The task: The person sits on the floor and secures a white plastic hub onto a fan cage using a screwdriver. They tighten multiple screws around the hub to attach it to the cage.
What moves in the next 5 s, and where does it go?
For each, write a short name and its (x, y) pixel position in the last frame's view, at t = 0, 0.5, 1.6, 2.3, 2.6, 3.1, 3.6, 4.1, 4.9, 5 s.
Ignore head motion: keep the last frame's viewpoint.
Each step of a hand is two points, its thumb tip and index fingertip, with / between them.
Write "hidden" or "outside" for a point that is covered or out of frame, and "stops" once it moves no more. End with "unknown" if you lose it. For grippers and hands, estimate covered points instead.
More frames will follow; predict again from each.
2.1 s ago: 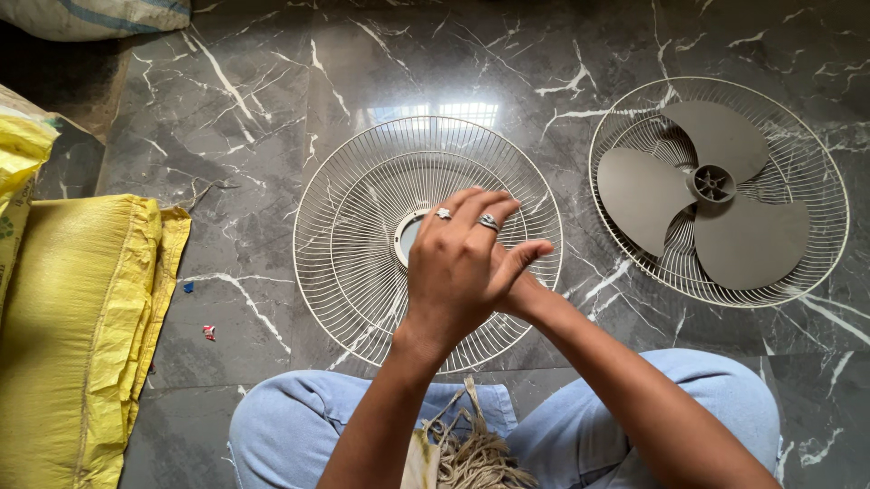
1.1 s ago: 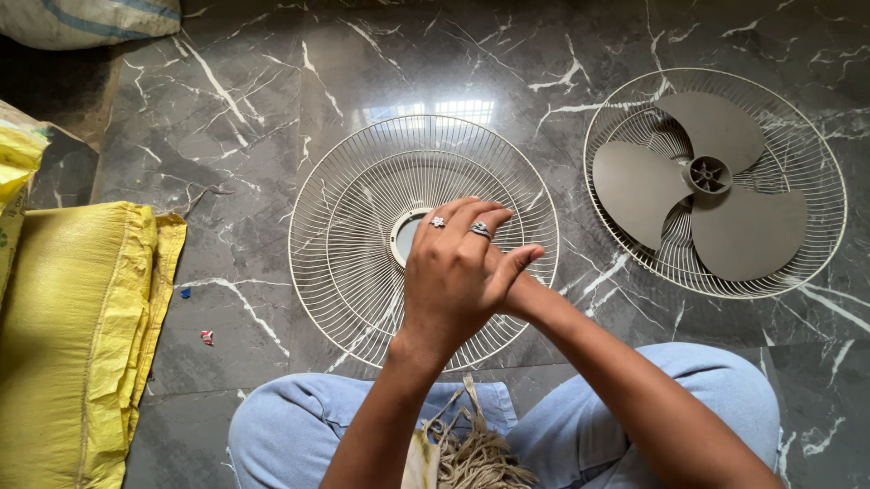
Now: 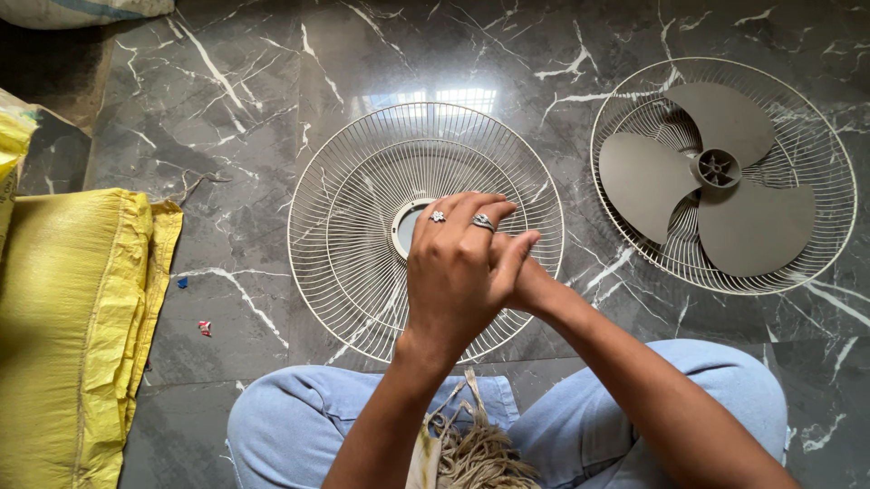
green-handled screwdriver: hidden (492, 257) (450, 252) (476, 246) (472, 242) (471, 247) (476, 248) (472, 260) (476, 263) (462, 253)
left hand: (533, 236)/(507, 209) (527, 235)/(507, 214) (482, 233)/(478, 195) (457, 263)/(465, 254) (450, 260)/(462, 251) (453, 262)/(463, 242) (457, 265)/(460, 251) (465, 275)/(462, 258) (451, 269)/(460, 258) (442, 264)/(459, 249)
right hand: (461, 274)/(462, 268) (462, 256)/(474, 256) (458, 266)/(447, 249) (433, 251)/(465, 231) (457, 260)/(452, 227) (473, 253)/(476, 225) (451, 264)/(468, 225) (441, 274)/(453, 233) (442, 287)/(455, 230) (466, 280)/(458, 241)

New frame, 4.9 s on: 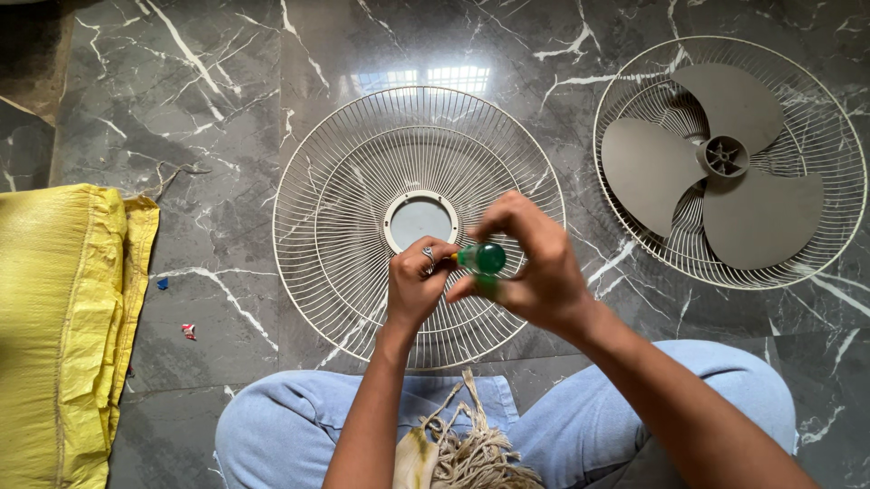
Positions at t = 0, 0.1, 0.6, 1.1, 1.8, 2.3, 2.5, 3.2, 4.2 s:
green-handled screwdriver: (478, 257) (465, 247) (467, 253) (495, 242) (544, 212) (535, 221) (548, 214) (524, 238) (467, 249)
left hand: (450, 260)/(460, 248) (441, 256)/(459, 239) (439, 260)/(456, 240) (416, 258)/(418, 234) (449, 285)/(442, 259) (454, 290)/(438, 258) (453, 285)/(437, 259) (449, 285)/(437, 261) (439, 268)/(436, 245)
right hand: (445, 288)/(458, 225) (471, 282)/(463, 240) (464, 270)/(461, 238) (464, 259)/(501, 221) (524, 209)/(555, 188) (496, 232)/(504, 216) (511, 220)/(517, 208) (489, 244)/(495, 230) (438, 260)/(447, 245)

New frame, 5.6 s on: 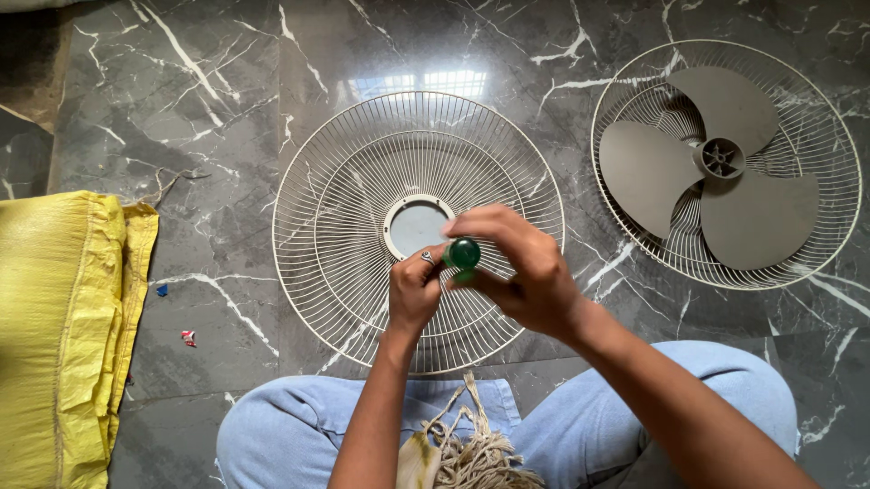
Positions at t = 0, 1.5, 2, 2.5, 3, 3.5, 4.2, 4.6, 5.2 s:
green-handled screwdriver: (458, 254) (487, 249) (489, 261) (524, 240) (561, 223) (555, 227) (550, 224) (524, 241) (514, 246)
left hand: (444, 260)/(459, 246) (442, 297)/(431, 263) (442, 299)/(432, 263) (444, 297)/(434, 262) (452, 294)/(435, 261) (442, 265)/(437, 264) (426, 268)/(424, 254) stops
right hand: (464, 288)/(467, 246) (461, 275)/(460, 246) (456, 269)/(486, 247) (483, 246)/(507, 238) (523, 200)/(528, 215) (517, 212)/(525, 217) (516, 217)/(523, 217) (489, 235)/(498, 237) (481, 240)/(493, 242)

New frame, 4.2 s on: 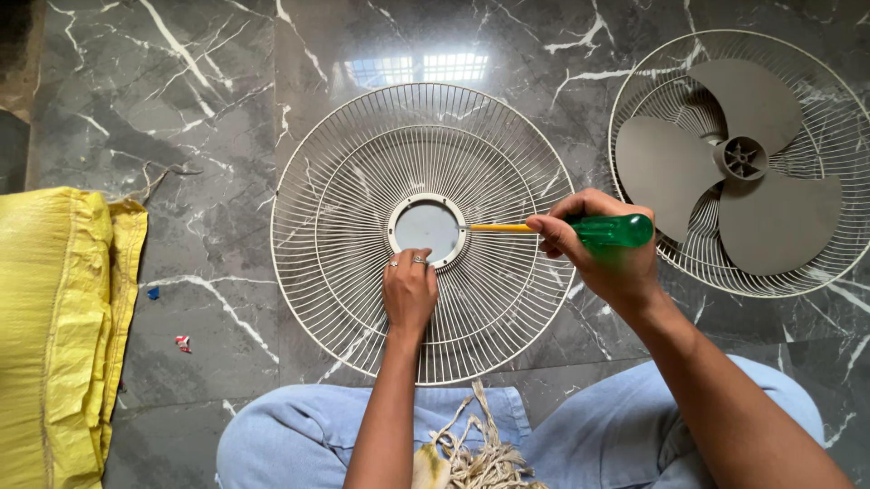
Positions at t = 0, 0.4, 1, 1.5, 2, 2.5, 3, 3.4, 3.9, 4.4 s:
green-handled screwdriver: (574, 230) (546, 248) (536, 254) (500, 266) (480, 242) (476, 266) (486, 274) (494, 271) (479, 271) (487, 272)
left hand: (430, 268)/(427, 253) (434, 267)/(431, 257) (434, 267)/(431, 256) (438, 266)/(441, 246) (444, 258)/(465, 242) (464, 264)/(469, 251) (479, 275)/(466, 255) (477, 282)/(466, 254) (451, 276)/(471, 252) (442, 277)/(471, 251)
right hand: (536, 221)/(543, 221) (508, 241)/(517, 243) (500, 248)/(511, 249) (454, 259)/(473, 262) (450, 270)/(454, 236) (448, 286)/(470, 240) (448, 296)/(491, 254) (466, 298)/(472, 258) (458, 287)/(482, 256) (477, 290)/(495, 260)

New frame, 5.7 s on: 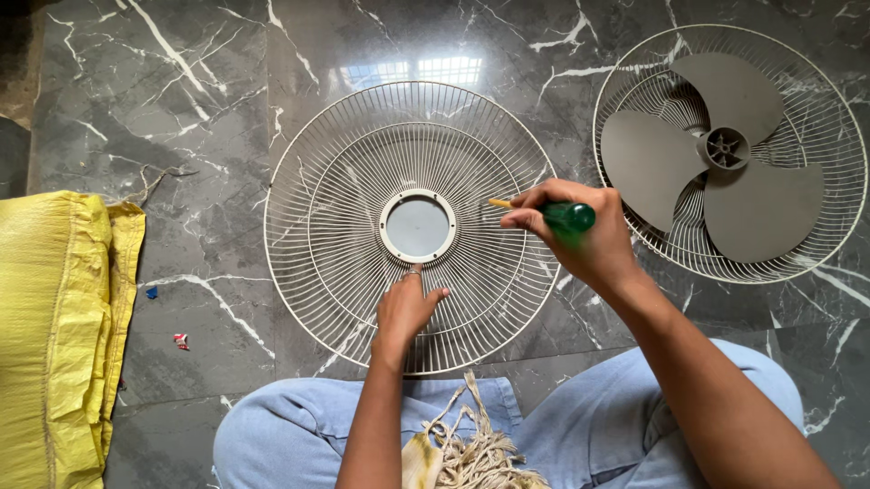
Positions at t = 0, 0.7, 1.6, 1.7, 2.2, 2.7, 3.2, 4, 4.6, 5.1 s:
green-handled screwdriver: (548, 213) (564, 214) (532, 231) (546, 227) (527, 227) (519, 220) (516, 222) (510, 224) (486, 238) (482, 231)
wire fan cage with white hub: (416, 225) (419, 227) (424, 217) (427, 215) (427, 216) (427, 215) (430, 214) (430, 215) (428, 214) (424, 210)
left hand: (449, 293)/(414, 265) (432, 279)/(399, 254) (445, 299)/(419, 254) (453, 295)/(424, 253) (456, 290)/(426, 253) (457, 291)/(427, 255) (457, 289)/(428, 255) (458, 289)/(429, 253) (454, 277)/(429, 247) (457, 239)/(464, 240)
right hand: (508, 212)/(518, 209) (524, 206)/(531, 207) (488, 252)/(493, 245) (494, 241)/(501, 229) (482, 239)/(491, 229) (474, 231)/(485, 222) (471, 233)/(483, 223) (468, 236)/(482, 223) (441, 245)/(480, 239) (437, 233)/(477, 227)

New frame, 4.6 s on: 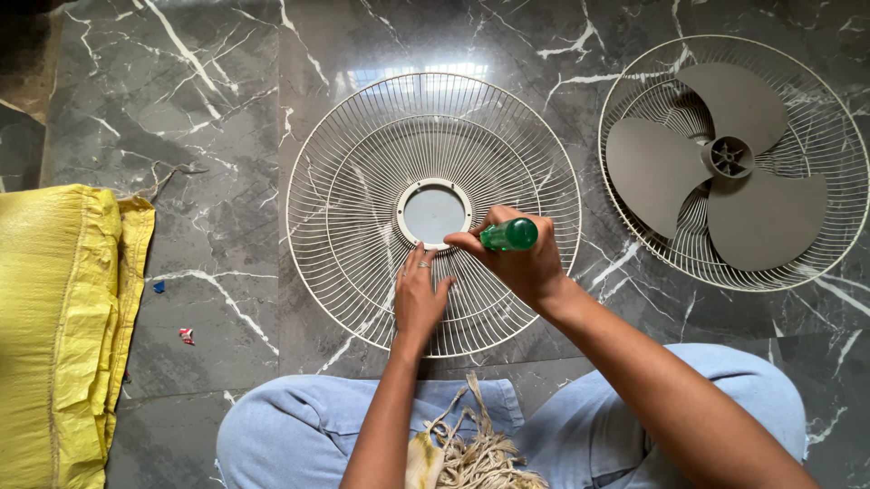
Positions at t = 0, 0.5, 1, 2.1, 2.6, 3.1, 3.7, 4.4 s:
green-handled screwdriver: (495, 238) (490, 230) (493, 237) (452, 305) (464, 271) (331, 267) (374, 259) (568, 181)
left hand: (458, 276)/(434, 245) (464, 238)/(471, 239) (467, 244)/(476, 227) (462, 305)/(464, 283) (492, 308)/(494, 294) (357, 254)/(360, 249) (394, 267)/(402, 257) (437, 272)/(426, 249)
right hand: (449, 243)/(488, 238) (446, 232)/(486, 226) (472, 266)/(480, 223) (407, 387)/(436, 350) (413, 371)/(445, 354) (504, 217)/(506, 222) (482, 246)/(484, 230) (567, 177)/(575, 162)

